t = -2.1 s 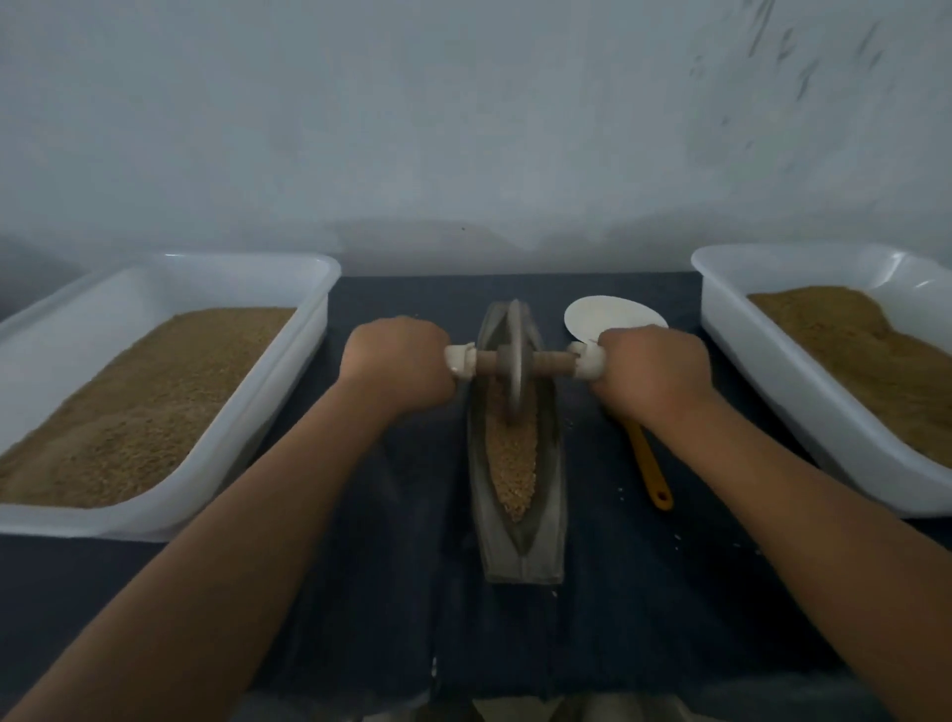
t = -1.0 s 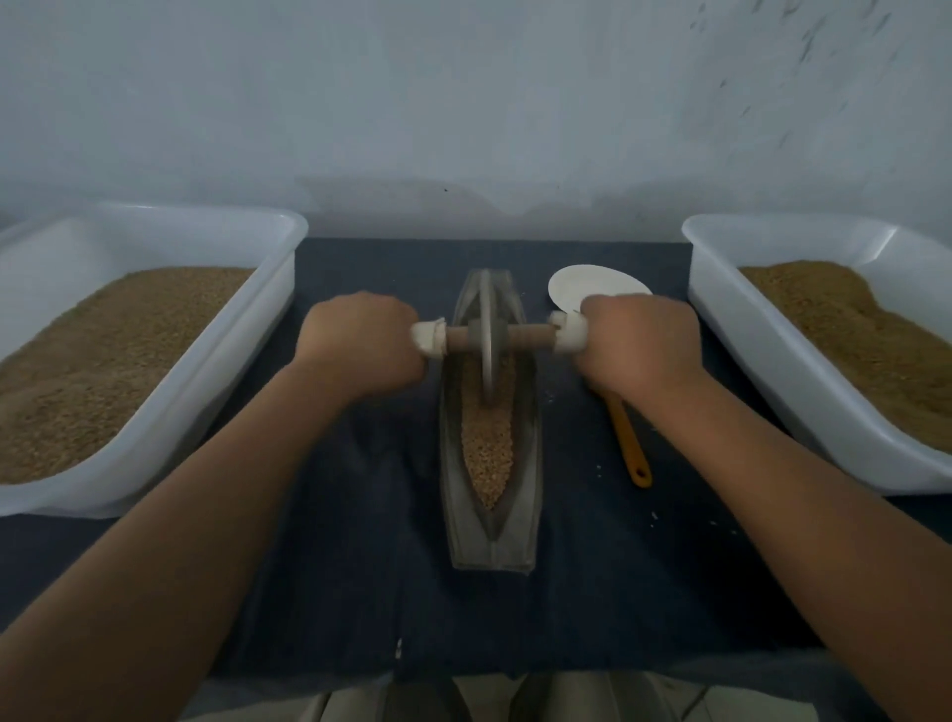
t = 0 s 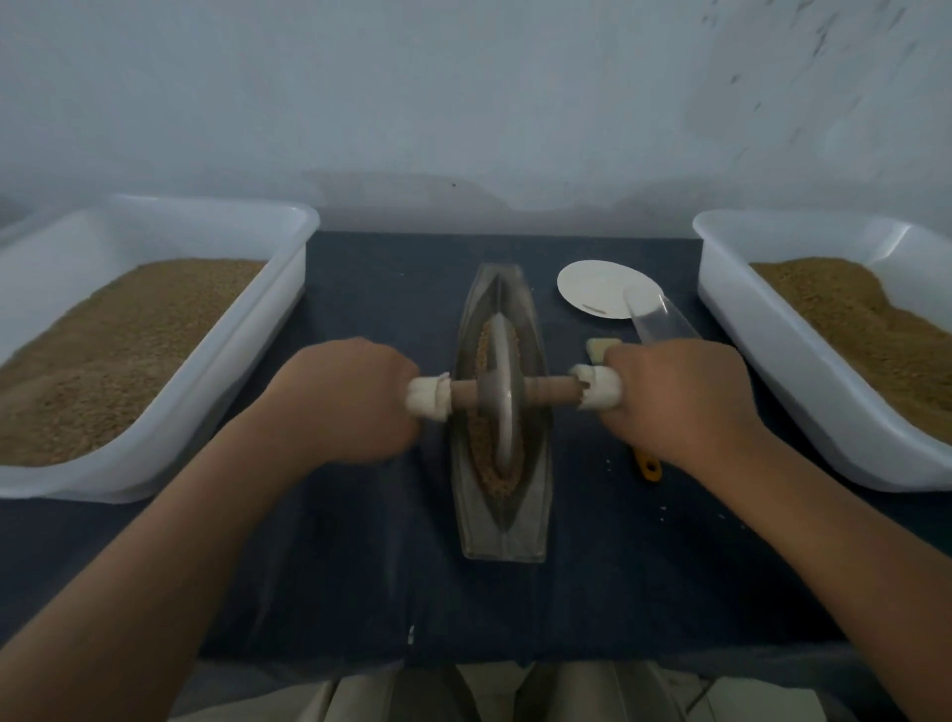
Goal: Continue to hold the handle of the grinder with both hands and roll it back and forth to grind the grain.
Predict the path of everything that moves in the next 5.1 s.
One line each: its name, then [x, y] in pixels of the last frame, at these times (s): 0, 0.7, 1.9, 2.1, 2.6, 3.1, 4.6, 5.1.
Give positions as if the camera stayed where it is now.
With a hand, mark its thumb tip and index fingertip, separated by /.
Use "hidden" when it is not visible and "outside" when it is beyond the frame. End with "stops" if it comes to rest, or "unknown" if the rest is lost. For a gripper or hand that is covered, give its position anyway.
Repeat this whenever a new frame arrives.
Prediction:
metal grinding wheel with wooden handle: [503, 393] [505, 362] [507, 345] [506, 324] [502, 325] [506, 354] [508, 347] [492, 319]
left hand: [407, 418]/[383, 415] [427, 367]/[400, 367] [429, 352]/[406, 350] [435, 335]/[415, 332] [430, 343]/[404, 344] [424, 376]/[400, 375] [427, 353]/[406, 354] [429, 329]/[401, 344]
right hand: [591, 385]/[630, 395] [584, 371]/[614, 374] [582, 362]/[609, 365] [590, 342]/[607, 347] [587, 323]/[606, 335] [581, 342]/[617, 354] [591, 357]/[616, 367] [610, 331]/[614, 330]

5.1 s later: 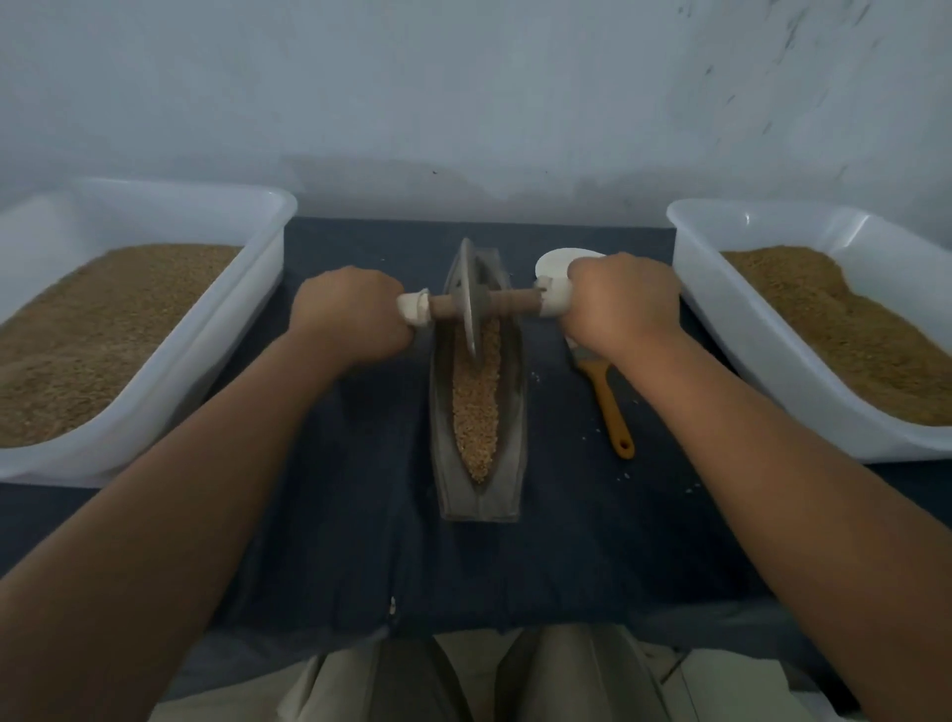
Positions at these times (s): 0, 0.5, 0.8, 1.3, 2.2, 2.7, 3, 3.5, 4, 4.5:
metal grinding wheel with wooden handle: [472, 304] [486, 319] [491, 368] [490, 331] [480, 356] [492, 375] [483, 305] [480, 310] [471, 330] [480, 325]
left hand: [410, 314]/[382, 329] [409, 322]/[385, 326] [397, 375]/[366, 372] [410, 331]/[380, 336] [406, 360]/[367, 368] [399, 376]/[367, 374] [420, 319]/[389, 324] [413, 321]/[384, 325] [399, 350]/[374, 357] [402, 336]/[381, 338]
right hand: [586, 315]/[590, 314] [571, 333]/[589, 334] [569, 372]/[603, 385] [566, 337]/[593, 351] [568, 368]/[598, 368] [576, 387]/[608, 403] [570, 317]/[591, 321] [572, 327]/[593, 329] [575, 335]/[595, 335] [558, 330]/[584, 335]

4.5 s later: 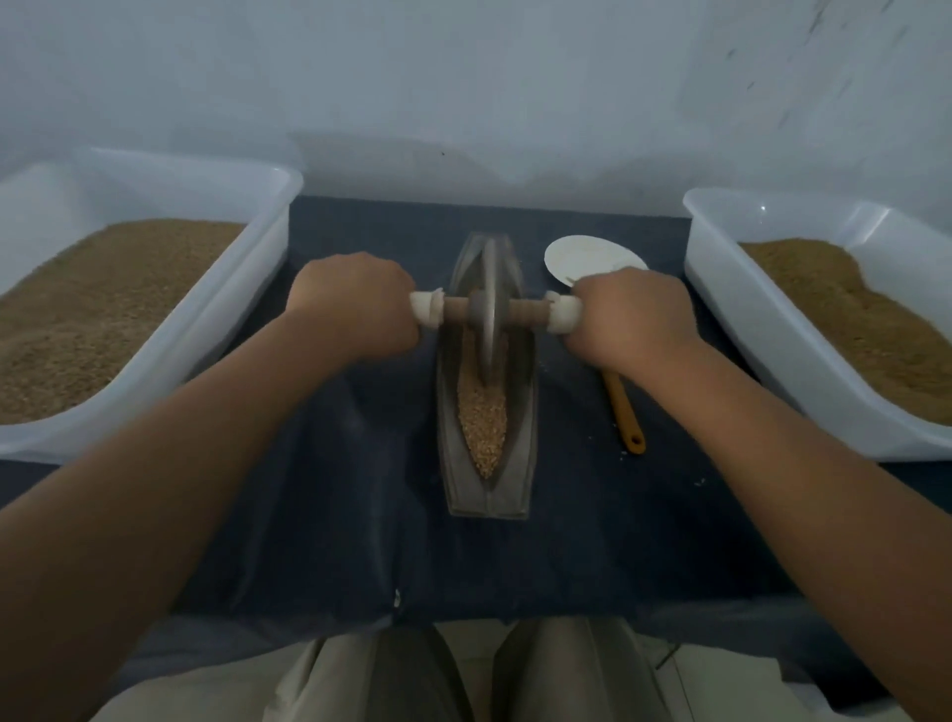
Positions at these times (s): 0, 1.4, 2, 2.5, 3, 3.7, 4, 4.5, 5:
metal grinding wheel with wooden handle: [489, 311] [497, 302] [499, 301] [505, 288] [498, 306] [496, 292] [508, 369] [504, 348] [496, 312]
left hand: [409, 321]/[387, 322] [420, 316]/[396, 315] [425, 309]/[400, 312] [434, 292]/[408, 287] [425, 315]/[402, 311] [428, 304]/[402, 309] [403, 370]/[379, 367] [411, 353]/[383, 354] [423, 323]/[397, 327]
right hand: [569, 318]/[595, 324] [563, 299]/[591, 315] [568, 306]/[593, 313] [575, 308]/[591, 318] [570, 309]/[596, 320] [571, 289]/[591, 302] [586, 386]/[612, 391] [578, 360]/[605, 364] [581, 320]/[599, 326]

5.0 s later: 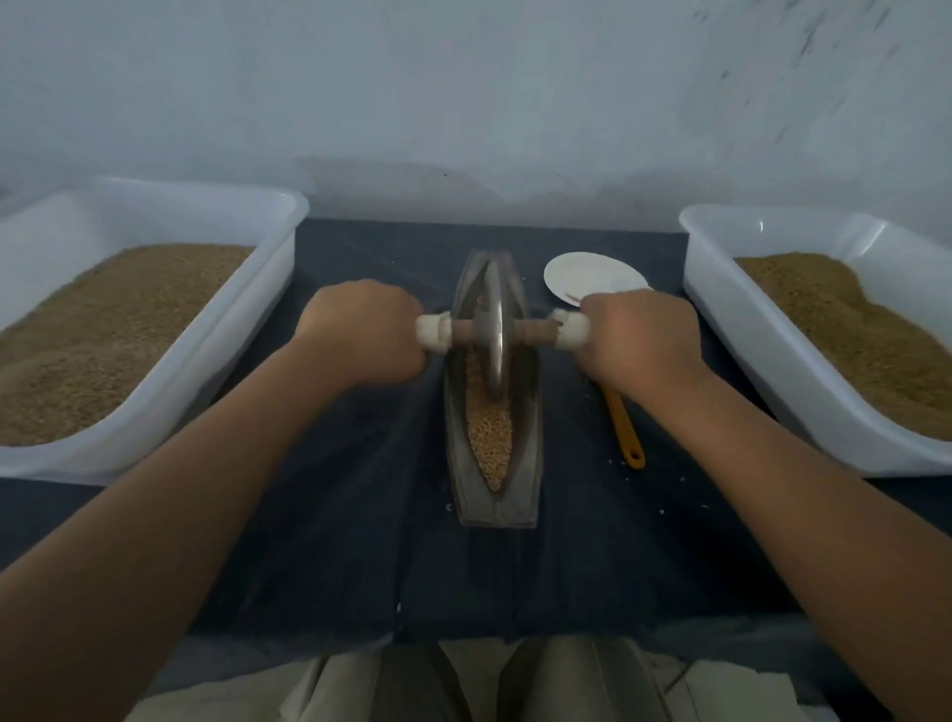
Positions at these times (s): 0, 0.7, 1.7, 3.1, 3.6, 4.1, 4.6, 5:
metal grinding wheel with wooden handle: [495, 330] [498, 367] [490, 307] [503, 378] [500, 337] [494, 313] [496, 326] [491, 375]
left hand: [424, 341]/[398, 345] [415, 370]/[384, 371] [428, 320]/[403, 324] [408, 381]/[375, 383] [418, 346]/[392, 345] [427, 319]/[399, 324] [423, 333]/[397, 336] [417, 376]/[373, 384]
right hand: [579, 337]/[597, 343] [578, 378]/[607, 382] [585, 322]/[593, 323] [575, 390]/[609, 397] [571, 346]/[599, 353] [569, 322]/[590, 327] [569, 334]/[593, 337] [576, 387]/[610, 387]

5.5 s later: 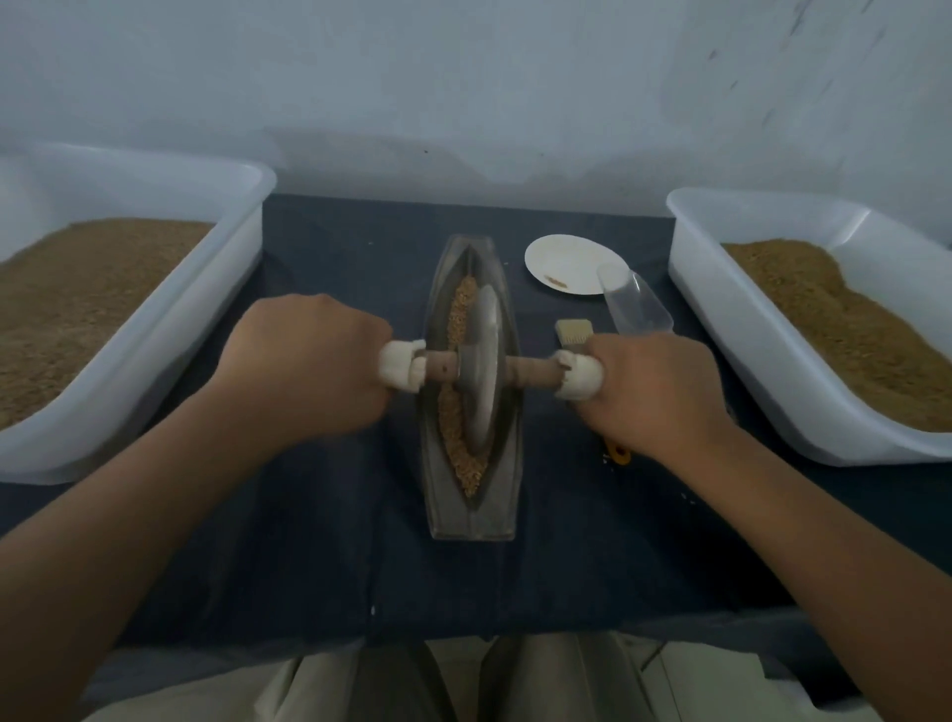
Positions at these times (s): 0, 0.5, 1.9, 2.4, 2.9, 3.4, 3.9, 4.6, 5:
metal grinding wheel with wooden handle: [482, 369] [478, 337] [484, 375] [475, 362] [482, 321] [475, 295] [472, 298] [470, 301] [474, 330]
left hand: [379, 373]/[346, 373] [392, 342]/[360, 341] [382, 378]/[353, 375] [383, 373]/[349, 371] [392, 322]/[368, 323] [397, 302]/[375, 308] [400, 306]/[373, 309] [395, 303]/[367, 316] [388, 335]/[363, 338]
right hand: [559, 383]/[589, 383] [552, 348]/[584, 347] [567, 400]/[588, 395] [569, 373]/[594, 375] [563, 336]/[584, 342] [563, 309]/[581, 315] [556, 310]/[573, 314] [564, 302]/[583, 307] [560, 345]/[586, 343]

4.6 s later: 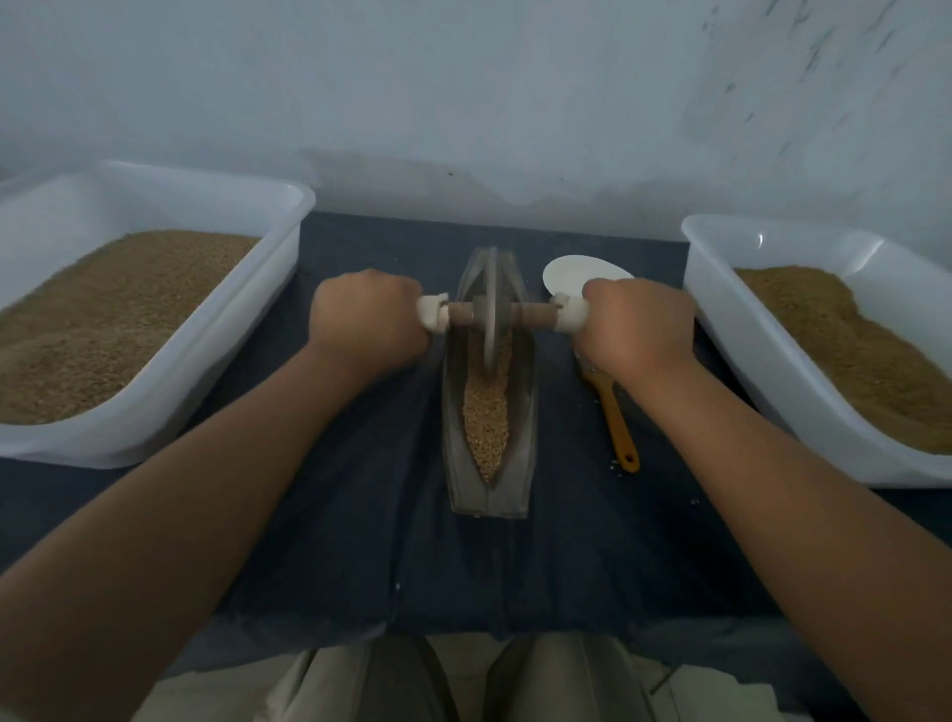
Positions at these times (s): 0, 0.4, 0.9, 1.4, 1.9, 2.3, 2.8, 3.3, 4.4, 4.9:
metal grinding wheel with wooden handle: [491, 314] [494, 342] [497, 368] [498, 376] [490, 333] [496, 315] [499, 353] [492, 379] [500, 369] [494, 318]
left hand: [421, 314]/[395, 325] [413, 344]/[390, 345] [398, 369]/[374, 370] [397, 382]/[379, 376] [415, 339]/[387, 347] [422, 323]/[397, 320] [410, 356]/[386, 356] [392, 385]/[363, 393] [401, 371]/[380, 369] [420, 317]/[394, 328]
right hand: [580, 318]/[599, 324] [575, 358]/[600, 357] [579, 386]/[605, 380] [580, 394]/[607, 390] [590, 342]/[605, 342] [576, 330]/[595, 330] [577, 374]/[601, 368] [582, 389]/[615, 385] [581, 386]/[609, 386] [583, 331]/[599, 334]

